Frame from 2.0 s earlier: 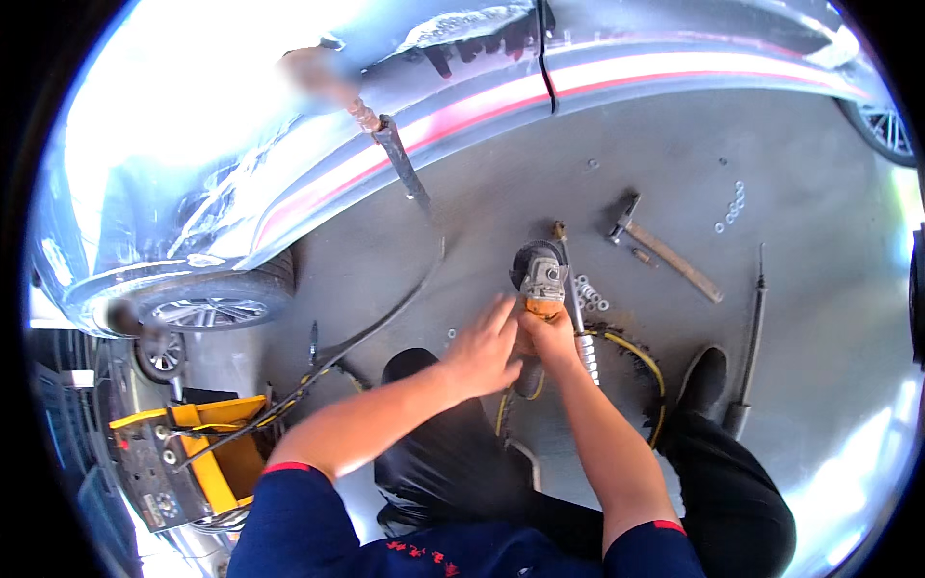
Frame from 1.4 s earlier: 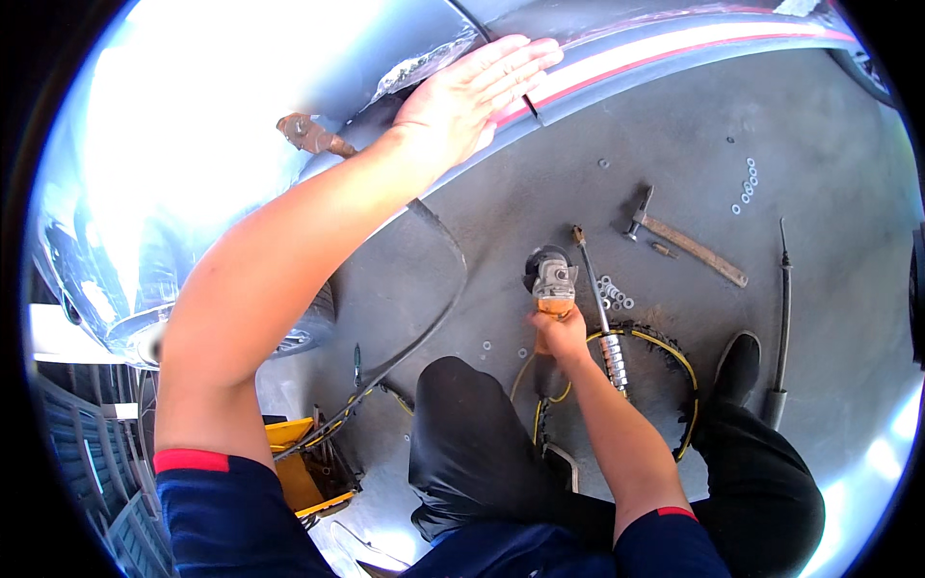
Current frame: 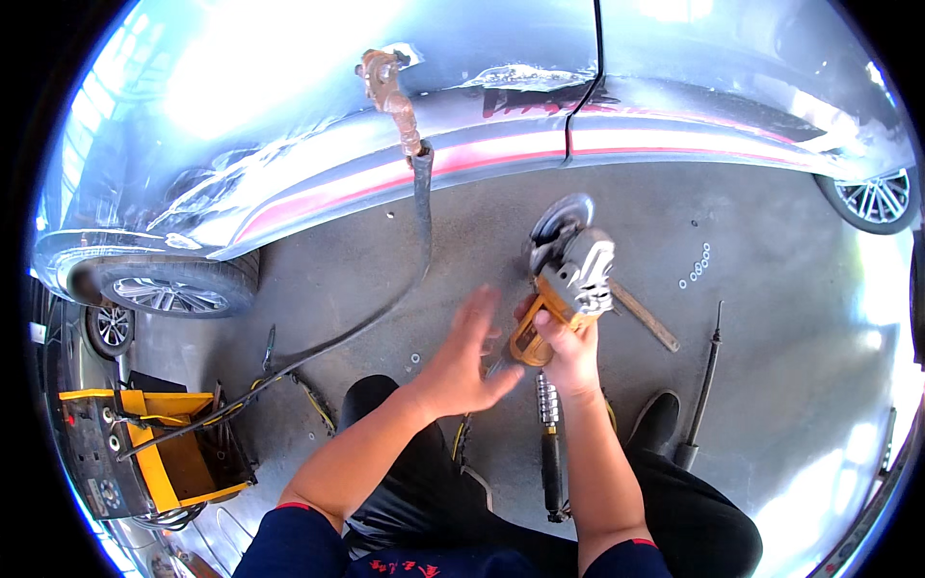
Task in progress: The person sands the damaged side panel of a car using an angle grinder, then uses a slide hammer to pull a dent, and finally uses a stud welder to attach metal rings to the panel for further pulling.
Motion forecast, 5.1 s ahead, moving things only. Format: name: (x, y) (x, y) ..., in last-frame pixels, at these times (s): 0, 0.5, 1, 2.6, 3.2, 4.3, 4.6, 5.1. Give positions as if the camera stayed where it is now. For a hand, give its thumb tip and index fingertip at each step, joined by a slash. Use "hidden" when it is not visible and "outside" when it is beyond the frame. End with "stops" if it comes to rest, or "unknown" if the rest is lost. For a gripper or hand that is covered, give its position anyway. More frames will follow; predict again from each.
orange angle grinder: (556, 306) (533, 290) (463, 322) (465, 334) stops
chrome slide hammer with brass tip: (546, 384) (546, 384) (546, 384) (545, 298) (554, 307) (538, 310) (541, 309) (524, 311)
left hand: (509, 365)/(504, 306) (518, 376)/(505, 328) (464, 399)/(447, 381) (517, 417)/(530, 433) (522, 418)/(536, 433) (524, 436)/(542, 442) stops
right hand: (537, 317)/(543, 289) (501, 301)/(515, 278) (450, 329)/(470, 326) (534, 274)/(521, 310) (498, 327)/(496, 320) (530, 217)/(525, 220) (527, 213)/(516, 208) (505, 214)/(489, 203)

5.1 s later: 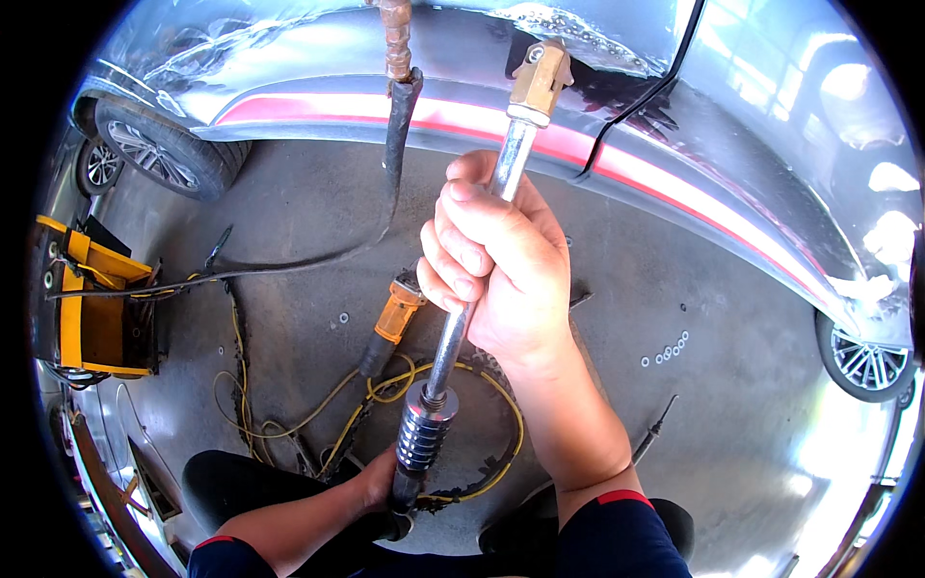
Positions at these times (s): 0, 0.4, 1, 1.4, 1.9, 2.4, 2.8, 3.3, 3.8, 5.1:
chrome slide hammer with brass tip: (460, 318) (453, 317) (463, 320) (484, 320) (488, 323) (489, 324) (495, 328) (505, 305) (504, 314) (503, 322)
left hand: (413, 443)/(428, 454) (415, 447)/(427, 460) (415, 446)/(429, 458) (420, 442)/(435, 457) (424, 446)/(437, 454) (426, 447)/(438, 456) (429, 451)/(440, 463) (422, 453)/(441, 469) (419, 454)/(441, 471) (437, 476)/(445, 488)
right hand: (466, 189)/(451, 166) (451, 188)/(440, 165) (468, 190)/(460, 178) (505, 203)/(508, 201) (519, 203)/(519, 203) (521, 201)/(524, 208) (528, 204)/(527, 203) (455, 351)/(425, 326) (448, 369)/(418, 325) (488, 347)/(455, 361)

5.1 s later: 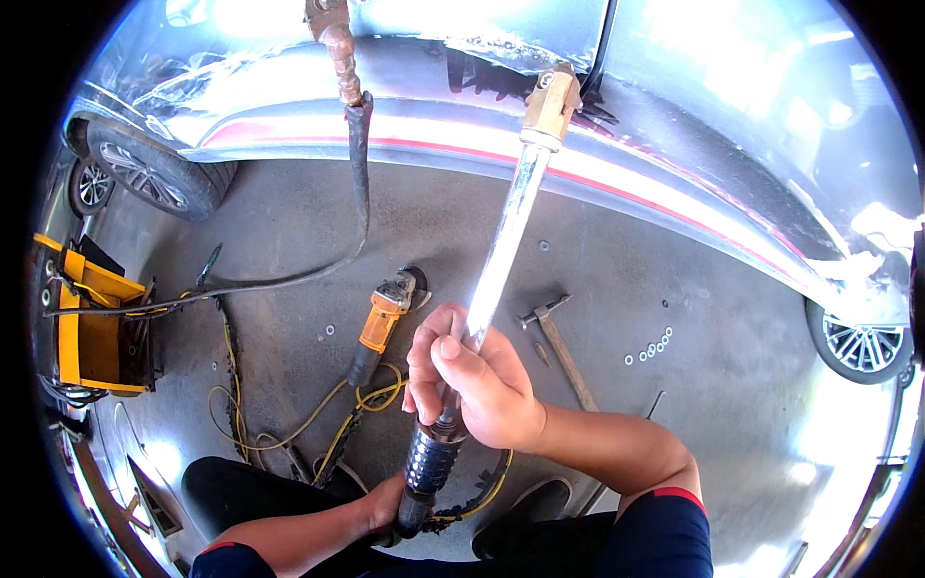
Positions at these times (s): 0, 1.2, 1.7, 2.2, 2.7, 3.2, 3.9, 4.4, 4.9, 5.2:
chrome slide hammer with brass tip: (476, 325) (477, 326) (468, 331) (477, 332) (480, 337) (474, 349) (450, 336) (456, 321) (454, 322) (458, 367)
left hand: (425, 480)/(434, 492) (416, 469)/(429, 486) (421, 480)/(428, 492) (422, 477)/(433, 488) (427, 491)/(436, 500) (418, 486)/(432, 504) (406, 475)/(419, 481) (407, 463)/(420, 469) (405, 461)/(421, 469) (406, 476)/(423, 491)
right hand: (444, 343)/(419, 359) (402, 390)/(391, 371) (394, 428)/(394, 423) (402, 418)/(402, 418) (401, 424)/(387, 417) (400, 447)/(386, 431) (387, 433)/(384, 424) (380, 414)/(381, 407) (377, 409)/(379, 405) (416, 389)/(415, 394)

